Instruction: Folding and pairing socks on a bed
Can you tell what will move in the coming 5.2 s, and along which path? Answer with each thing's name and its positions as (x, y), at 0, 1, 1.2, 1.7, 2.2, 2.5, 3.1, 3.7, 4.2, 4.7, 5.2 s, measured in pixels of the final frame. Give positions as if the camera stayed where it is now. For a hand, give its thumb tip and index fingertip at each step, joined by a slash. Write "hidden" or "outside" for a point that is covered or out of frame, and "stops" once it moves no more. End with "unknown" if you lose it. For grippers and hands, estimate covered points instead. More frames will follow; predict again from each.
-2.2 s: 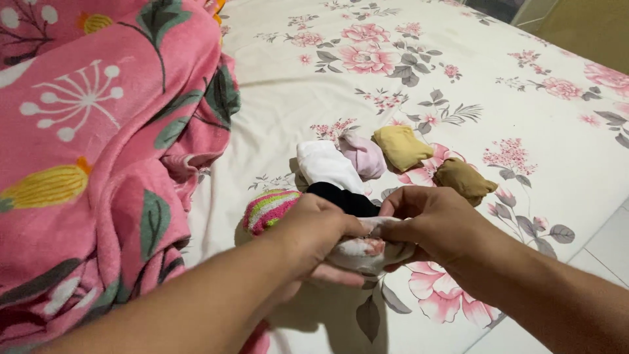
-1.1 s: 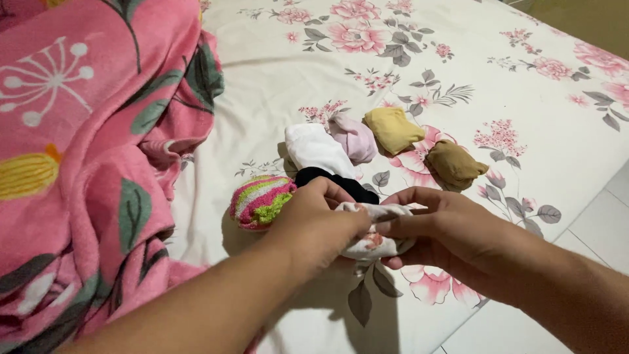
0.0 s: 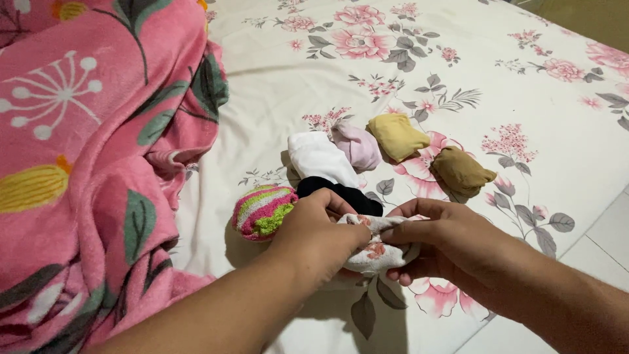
off-white patterned sock bundle: (377, 246) (373, 237) (382, 243) (376, 237) (378, 243) (377, 242) (384, 247) (397, 232) (402, 250) (388, 251) (418, 263)
left hand: (373, 232)/(353, 221) (370, 221)/(352, 210) (379, 222)/(362, 213) (372, 218)/(355, 209) (366, 230)/(354, 218) (371, 202)/(378, 221) (384, 243)/(378, 234) (384, 241)/(355, 207) (361, 255)/(358, 221) (361, 257)/(356, 230) (407, 262)/(396, 233)
right hand: (389, 229)/(386, 231) (384, 221)/(390, 223) (388, 228)/(397, 232) (392, 228)/(388, 215) (396, 231)/(399, 223) (402, 217)/(409, 221) (391, 232)/(398, 231) (428, 227)/(432, 214) (436, 249)/(436, 241) (423, 236)/(418, 244) (464, 192)/(456, 189)

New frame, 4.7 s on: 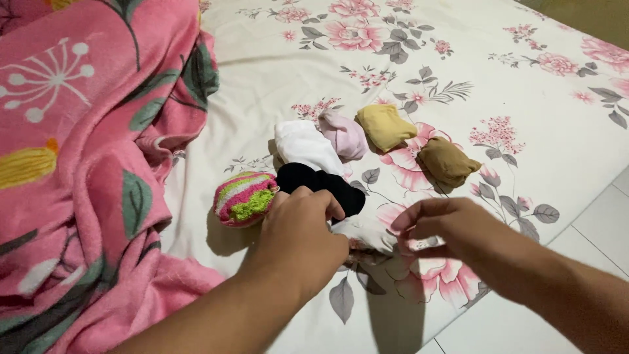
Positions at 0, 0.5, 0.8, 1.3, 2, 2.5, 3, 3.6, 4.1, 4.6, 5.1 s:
off-white patterned sock bundle: (366, 239) (396, 251) (395, 257) (383, 255) (358, 251) stops
brown sock bundle: (447, 163) (447, 163) (447, 163) (447, 166) (378, 181) (351, 196) (382, 181) (389, 199) (364, 198) (394, 212) (387, 204)
left hand: (338, 244)/(336, 218) (384, 250)/(376, 223) (384, 239)/(376, 214) (418, 232)/(395, 207) (367, 160)/(374, 162) (340, 170)/(358, 178) (356, 140)/(365, 149) (369, 176)/(376, 191) (349, 170)/(357, 182) (362, 172)/(361, 194) (356, 201)/(377, 189)
right hand: (403, 227)/(399, 235) (448, 185)/(442, 183) (446, 180)/(450, 171) (441, 186)/(440, 180) (398, 145)/(393, 141) (362, 217)/(361, 164) (401, 170)/(371, 165) (399, 164)/(369, 174) (387, 178)/(358, 200) (417, 159)/(379, 188) (402, 160)/(363, 173)

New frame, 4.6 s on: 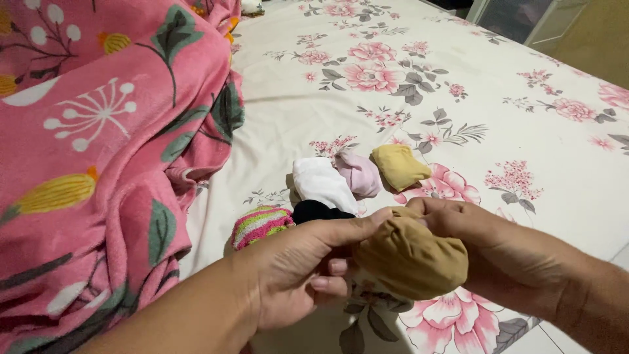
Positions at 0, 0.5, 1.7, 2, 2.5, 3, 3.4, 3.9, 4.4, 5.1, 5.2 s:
brown sock bundle: (411, 255) (404, 245) (374, 248) (381, 261) (367, 263) (364, 268) (354, 242) (371, 237) (362, 258) (368, 256) (377, 274)
left hand: (380, 213)/(378, 234) (372, 238)/(392, 227) (360, 212)/(374, 223) (352, 239)/(361, 238) (336, 259)/(355, 242) (368, 238)/(387, 253) (355, 213)/(371, 230) (361, 212)/(373, 243) (362, 221)/(376, 239) (373, 254)/(370, 241) (378, 265)/(384, 246)
right hand: (433, 202)/(395, 227) (418, 201)/(379, 211) (374, 240)/(366, 254) (397, 241)/(359, 240) (393, 256)/(383, 246) (385, 247)/(379, 260) (376, 239)/(366, 237) (369, 261)/(370, 246) (362, 247)/(356, 269) (356, 231)/(366, 231) (356, 233)/(373, 244)

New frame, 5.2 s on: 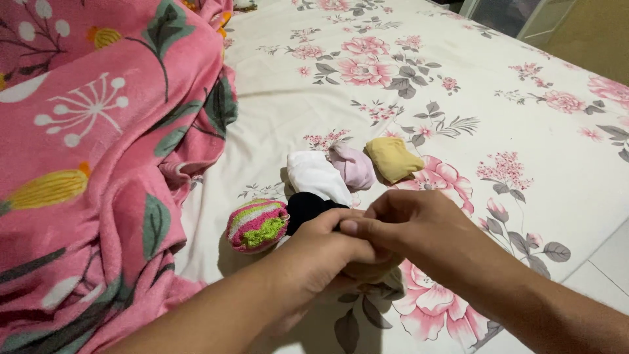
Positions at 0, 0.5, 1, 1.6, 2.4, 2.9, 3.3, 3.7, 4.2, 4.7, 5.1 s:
brown sock bundle: (371, 264) (356, 236) (367, 248) (363, 244) (359, 227) (366, 231) (356, 235) (357, 232) (366, 223) (365, 225) (356, 208)
left hand: (372, 255)/(378, 237) (332, 205)/(368, 217) (357, 191)/(378, 211) (355, 202)/(375, 225) (348, 202)/(355, 216) (350, 227)/(374, 233) (347, 220)/(337, 222) (345, 218)/(338, 219) (359, 217)/(371, 226) (350, 213)/(361, 215) (337, 195)/(349, 205)
right hand: (350, 224)/(367, 235) (384, 207)/(371, 206) (392, 222)/(357, 233) (389, 210)/(360, 233) (370, 230)/(355, 231) (374, 212)/(357, 245) (365, 216)/(335, 245) (372, 211)/(353, 232) (385, 189)/(362, 213) (385, 193)/(360, 220) (393, 208)/(385, 222)

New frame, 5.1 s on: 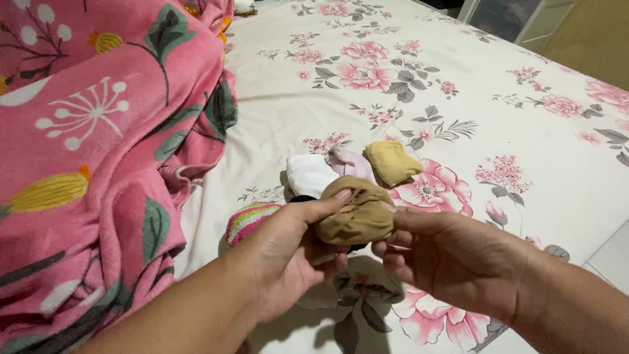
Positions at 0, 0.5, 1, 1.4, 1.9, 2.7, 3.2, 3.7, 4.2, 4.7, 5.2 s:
brown sock bundle: (356, 211) (362, 222) (381, 230) (381, 237) (396, 243) stops
white sock bundle: (310, 175) (310, 175) (310, 175) (310, 175) (310, 175) (312, 158) (327, 223) (348, 237) (357, 253) (355, 261) (374, 269)
left hand: (337, 199)/(349, 209) (347, 201)/(358, 218) (358, 230)/(342, 222) (373, 238)/(354, 225) (341, 184)/(321, 186) (305, 158)/(311, 184) (318, 205)/(326, 212) (314, 188)/(338, 206) (348, 206)/(363, 225) (359, 220)/(334, 232) (363, 232)/(370, 241)
right hand: (393, 212)/(385, 225) (379, 227)/(365, 230) (403, 239)/(395, 249) (386, 248)/(371, 231) (361, 204)/(356, 202) (356, 153)/(346, 161) (346, 222)/(346, 199) (368, 223)/(364, 231) (369, 217)/(360, 222) (371, 226)/(360, 225) (382, 235)/(361, 227)

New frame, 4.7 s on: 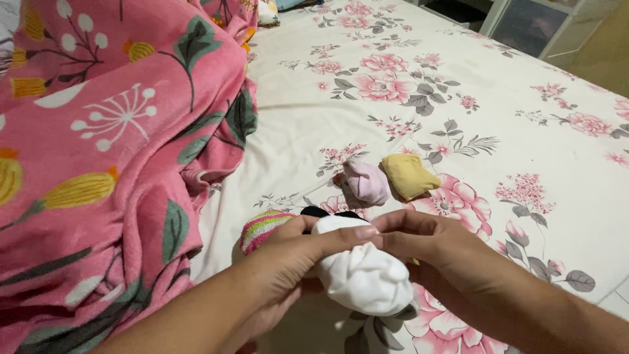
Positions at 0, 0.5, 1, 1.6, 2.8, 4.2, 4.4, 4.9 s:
white sock bundle: (363, 268) (381, 276) (376, 248) (357, 269) (382, 225) (378, 275) (375, 268) (371, 273)
left hand: (368, 228)/(343, 238) (372, 240)/(379, 250) (357, 200)/(370, 226) (354, 211)/(377, 237) (353, 211)/(354, 220) (355, 238)/(360, 248) (339, 220)/(351, 223) (334, 218)/(347, 223)
right hand: (380, 235)/(369, 233) (390, 244)/(370, 235) (395, 217)/(363, 228) (383, 262)/(362, 256) (421, 203)/(395, 211) (387, 228)/(380, 229) (386, 248)/(372, 245) (373, 262)/(359, 254)

